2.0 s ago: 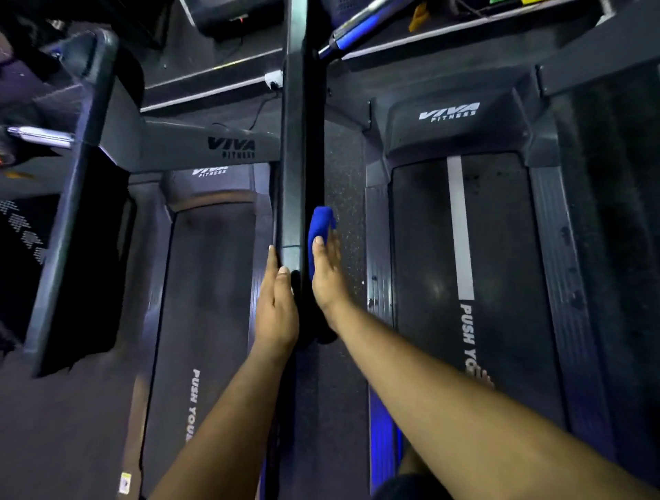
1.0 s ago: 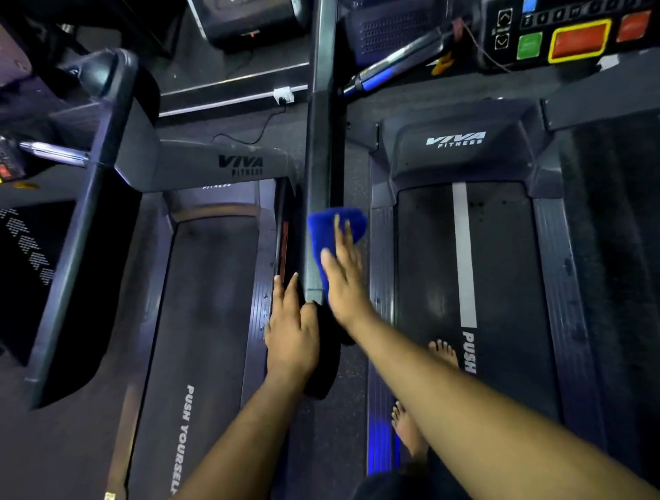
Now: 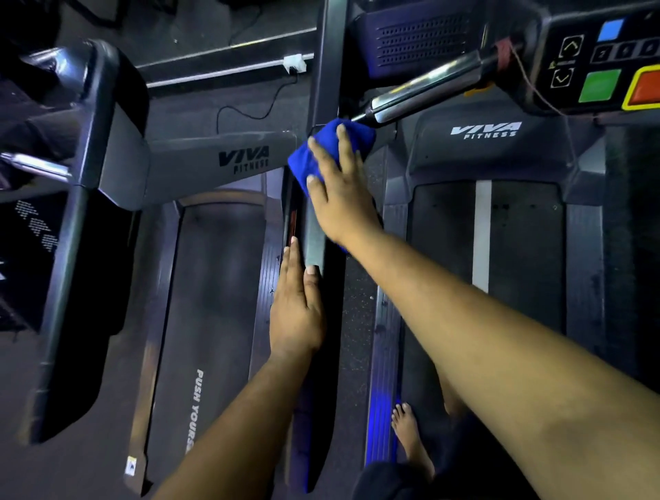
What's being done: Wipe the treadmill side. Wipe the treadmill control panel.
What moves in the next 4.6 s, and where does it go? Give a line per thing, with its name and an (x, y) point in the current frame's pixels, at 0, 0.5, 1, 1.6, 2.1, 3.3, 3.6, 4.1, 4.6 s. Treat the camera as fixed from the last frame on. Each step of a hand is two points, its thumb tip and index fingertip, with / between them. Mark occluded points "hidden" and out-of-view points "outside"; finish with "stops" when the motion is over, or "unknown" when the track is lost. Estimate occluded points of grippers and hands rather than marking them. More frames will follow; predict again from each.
blue cleaning cloth: (330, 155) (341, 207) (330, 235) (311, 306) (308, 419) (456, 241) (422, 121) (364, 115) (377, 107)
left hand: (308, 268)/(294, 239) (308, 268)/(293, 240) (304, 269)/(294, 239) (266, 371)/(256, 335) (279, 453)/(298, 435) (440, 235)/(410, 222) (395, 108)/(367, 120) (337, 97)/(326, 68) (348, 102)/(326, 70)
right hand: (309, 190)/(307, 157) (335, 211)/(348, 186) (319, 247)/(331, 208) (292, 347)/(281, 321) (296, 462)/(287, 417) (462, 206)/(494, 155) (433, 71)/(471, 5) (359, 139)/(373, 89) (363, 122)/(390, 89)

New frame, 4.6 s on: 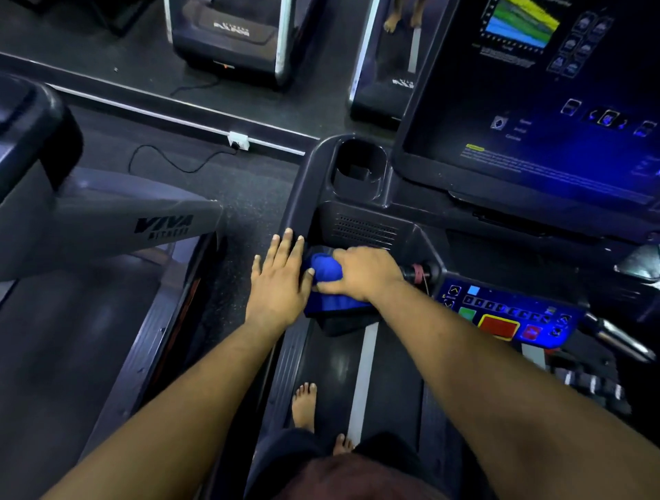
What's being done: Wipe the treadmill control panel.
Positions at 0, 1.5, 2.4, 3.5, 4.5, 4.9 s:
blue cleaning cloth: (328, 276) (342, 279) (626, 388) (606, 333) (642, 335) (627, 328)
left hand: (308, 270)/(296, 237) (335, 282)/(321, 267) (633, 363)/(636, 347) (599, 305)/(600, 283) (608, 304)/(607, 281) (627, 325)/(603, 297)
right hand: (316, 289)/(339, 262) (357, 305)/(352, 264) (657, 376)/(639, 369) (603, 313)/(602, 322) (635, 330)/(655, 334) (616, 321)/(620, 310)

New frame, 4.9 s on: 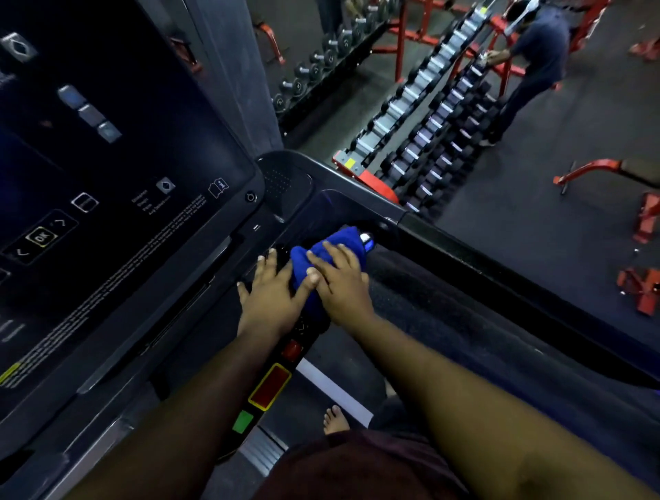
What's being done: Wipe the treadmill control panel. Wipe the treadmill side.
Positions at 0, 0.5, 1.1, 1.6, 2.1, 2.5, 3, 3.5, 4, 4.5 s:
blue cleaning cloth: (325, 260) (345, 294) (625, 378) (585, 326) (548, 303) (490, 271) (428, 239) (418, 232) (438, 258) (430, 247)
left hand: (312, 274)/(294, 257) (338, 304)/(342, 290) (620, 360)/(599, 350) (562, 343)/(536, 312) (483, 302)/(468, 260) (435, 287)/(431, 240) (399, 271)/(387, 227) (380, 271)/(378, 230) (375, 275)/(377, 234) (381, 268)/(377, 226)
right hand: (311, 271)/(311, 250) (342, 308)/(357, 248) (631, 337)/(638, 316) (593, 361)/(594, 315) (547, 332)/(547, 281) (504, 307)/(496, 263) (446, 273)/(432, 232) (443, 280)/(416, 258) (467, 297)/(443, 280) (457, 279)/(431, 239)

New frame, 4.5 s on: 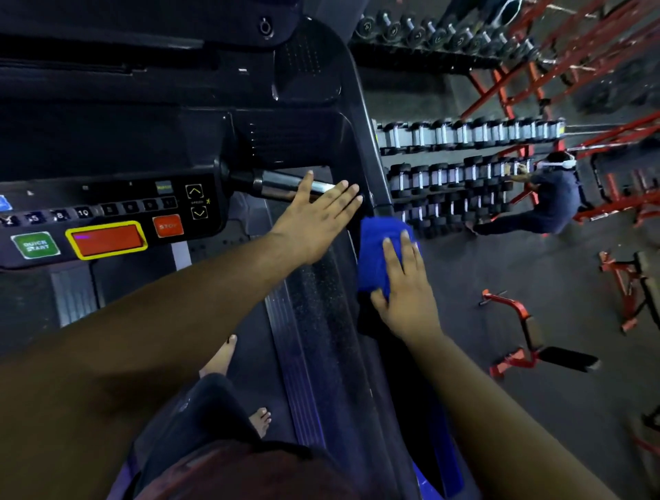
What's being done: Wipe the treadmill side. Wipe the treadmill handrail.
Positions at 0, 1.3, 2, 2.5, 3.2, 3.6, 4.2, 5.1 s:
blue cleaning cloth: (382, 252) (376, 226) (387, 322) (397, 370) (429, 408) (437, 470) outside outside
left hand: (325, 232)/(357, 191) (334, 224)/(361, 192) (325, 243)/(370, 212) (334, 311)/(377, 279) (374, 420)/(399, 379) (378, 474)/(392, 425) outside outside
right hand: (377, 296)/(390, 245) (359, 271)/(358, 237) (383, 372)/(381, 345) (391, 417)/(386, 385) (405, 444)/(404, 406) outside/(427, 492) outside outside

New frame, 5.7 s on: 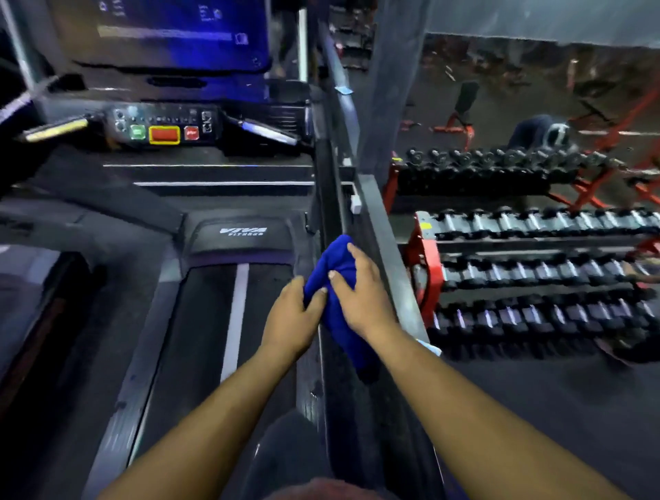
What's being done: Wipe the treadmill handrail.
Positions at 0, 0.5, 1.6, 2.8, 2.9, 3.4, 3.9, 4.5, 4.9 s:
blue cleaning cloth: (338, 294) (363, 296) (361, 264) (335, 239) (345, 239) (352, 236) (359, 251) (348, 254) (344, 249)
left hand: (321, 289)/(311, 301) (356, 275)/(357, 282) (354, 263)/(325, 244) (358, 258)/(318, 240) (359, 260)/(321, 243) (362, 257)/(322, 243) (367, 263)/(321, 247) (373, 264)/(327, 244) (374, 261)/(324, 242)
right hand: (334, 272)/(352, 244) (362, 304)/(360, 273) (358, 279)/(362, 245) (336, 240)/(346, 213) (347, 256)/(349, 226) (348, 252)/(347, 219) (364, 270)/(356, 243) (347, 257)/(350, 230) (346, 259)/(334, 234)

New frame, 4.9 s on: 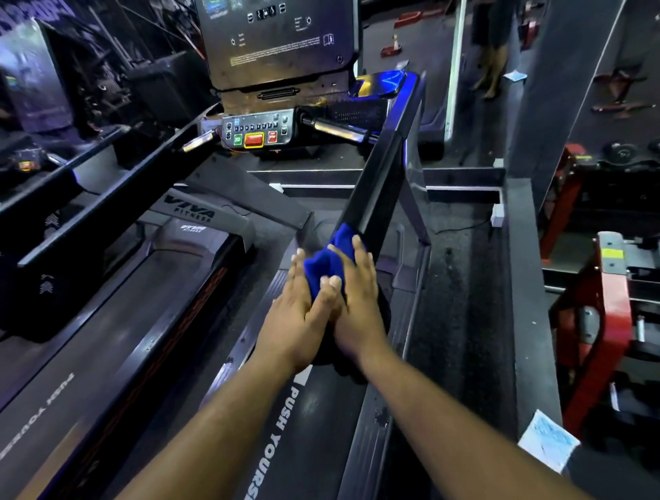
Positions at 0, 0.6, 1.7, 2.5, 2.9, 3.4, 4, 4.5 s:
blue cleaning cloth: (330, 261) (349, 215) (386, 164) (384, 147) (383, 150) (377, 161) (377, 171) (376, 185)
left hand: (334, 281)/(310, 249) (356, 227)/(319, 209) (385, 209)/(357, 189) (399, 165)/(368, 152) (399, 165)/(364, 147) (388, 156)/(346, 142) (374, 229)/(332, 197) (361, 220)/(321, 201)
right hand: (324, 273)/(326, 241) (351, 219)/(360, 187) (392, 158)/(401, 148) (380, 136)/(374, 125) (377, 139)/(373, 129) (373, 149)/(366, 141) (370, 159)/(379, 144) (374, 169)/(392, 157)

